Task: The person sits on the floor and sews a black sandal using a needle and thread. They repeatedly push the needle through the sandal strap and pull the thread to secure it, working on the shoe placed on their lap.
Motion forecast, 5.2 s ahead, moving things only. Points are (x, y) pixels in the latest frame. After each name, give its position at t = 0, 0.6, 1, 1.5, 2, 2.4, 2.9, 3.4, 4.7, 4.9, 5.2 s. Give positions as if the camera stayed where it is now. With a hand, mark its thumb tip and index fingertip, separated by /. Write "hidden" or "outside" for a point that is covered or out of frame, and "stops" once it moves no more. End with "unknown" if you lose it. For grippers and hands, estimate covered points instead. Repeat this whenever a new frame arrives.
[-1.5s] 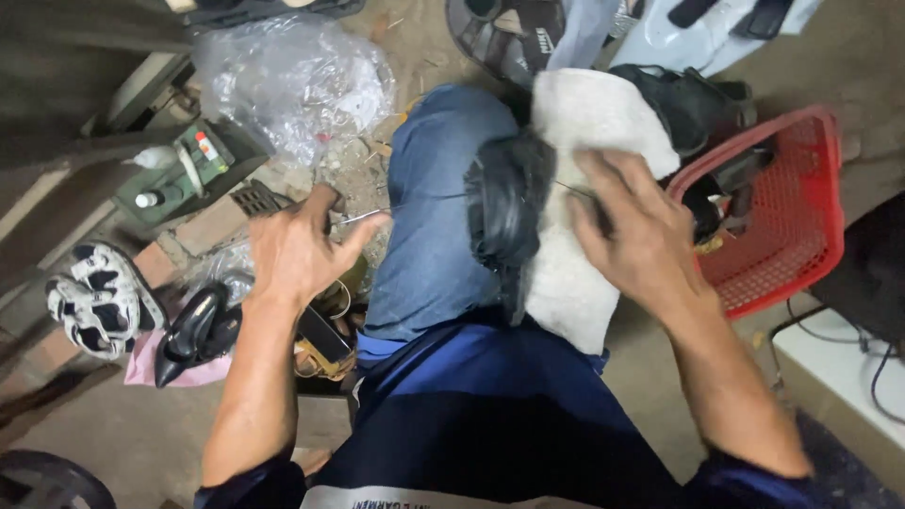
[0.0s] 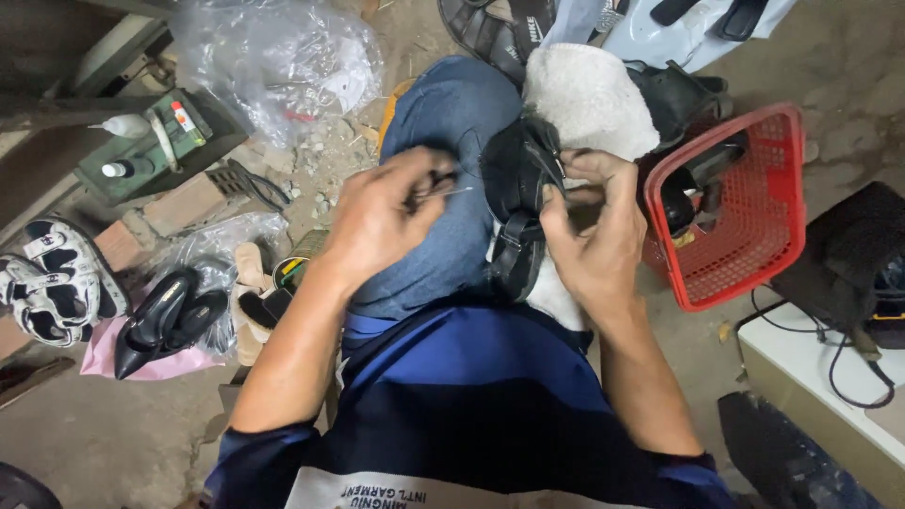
black leather sandal: (522, 201) (524, 193) (516, 188) (531, 207) (558, 215) (543, 196) (531, 202) (526, 214) (513, 239) stops
sewing awl needle: (450, 192) (479, 255) (483, 305) (518, 180) (524, 133) (523, 231) (498, 226) (482, 214) (478, 208) (457, 188) (458, 129)
black thread: (468, 148) hidden hidden hidden hidden hidden hidden hidden (557, 195) stops
left hand: (446, 192)/(452, 174) (488, 234)/(459, 250) (478, 259)/(453, 290) (465, 129)/(533, 87) (506, 143)/(519, 149) (508, 216)/(510, 223) (486, 213)/(488, 213) (486, 219)/(487, 214) (455, 199)/(474, 199) (444, 162)/(456, 169) (442, 106)/(475, 99)
right hand: (550, 188)/(577, 161) (538, 172)/(562, 120) (540, 155)/(558, 107) (555, 185)/(578, 142) (586, 198)/(619, 153) (567, 174)/(612, 114) (560, 189)/(576, 196) (535, 262)/(552, 263) (561, 228)/(569, 189) (551, 236)/(558, 235) (556, 227)/(566, 250)

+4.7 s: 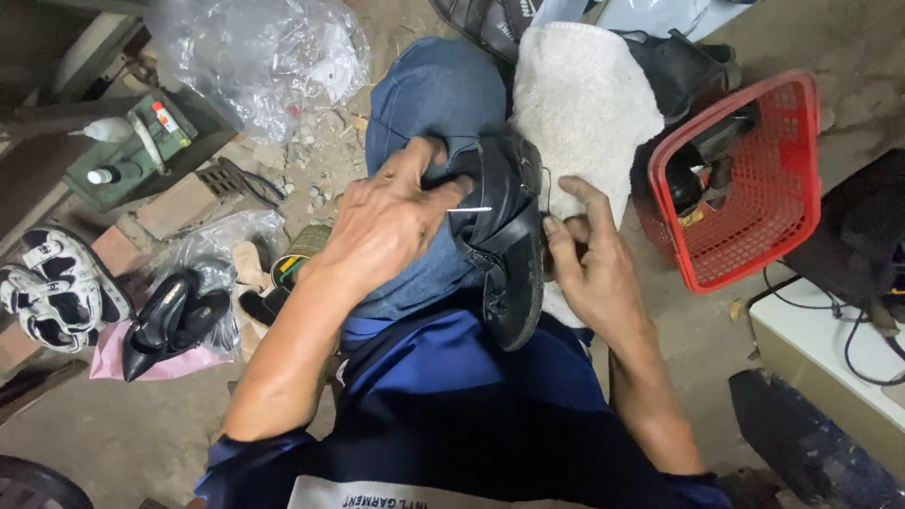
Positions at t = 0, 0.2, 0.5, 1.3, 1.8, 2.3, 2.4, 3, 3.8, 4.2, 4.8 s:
sewing awl needle: (465, 209) (441, 190) (435, 130) (474, 213) (485, 234) (420, 243) (420, 264) (425, 199) (473, 204) (504, 214) (512, 230)
black thread: (549, 191) (546, 193) (545, 194) (547, 187) (566, 211) (584, 191) (556, 182) (557, 184) (558, 187) (568, 200) (612, 209)
left hand: (440, 201)/(461, 199) (425, 164)/(438, 170) (416, 106)/(451, 97) (457, 211)/(468, 193) (443, 236)/(473, 202) (414, 246)/(439, 224) (409, 259)/(434, 246) (450, 189)/(431, 206) (465, 220)/(470, 208) (488, 225)/(483, 236) (478, 222)/(494, 220)
right hand: (553, 226)/(562, 183) (545, 233)/(553, 231) (549, 224)/(561, 247) (556, 207)/(572, 247) (576, 213)/(585, 250) (609, 209)/(633, 181) (545, 196)/(561, 161) (543, 195)/(549, 171) (603, 199)/(594, 219) (602, 196)/(591, 214) (720, 213)/(715, 240)

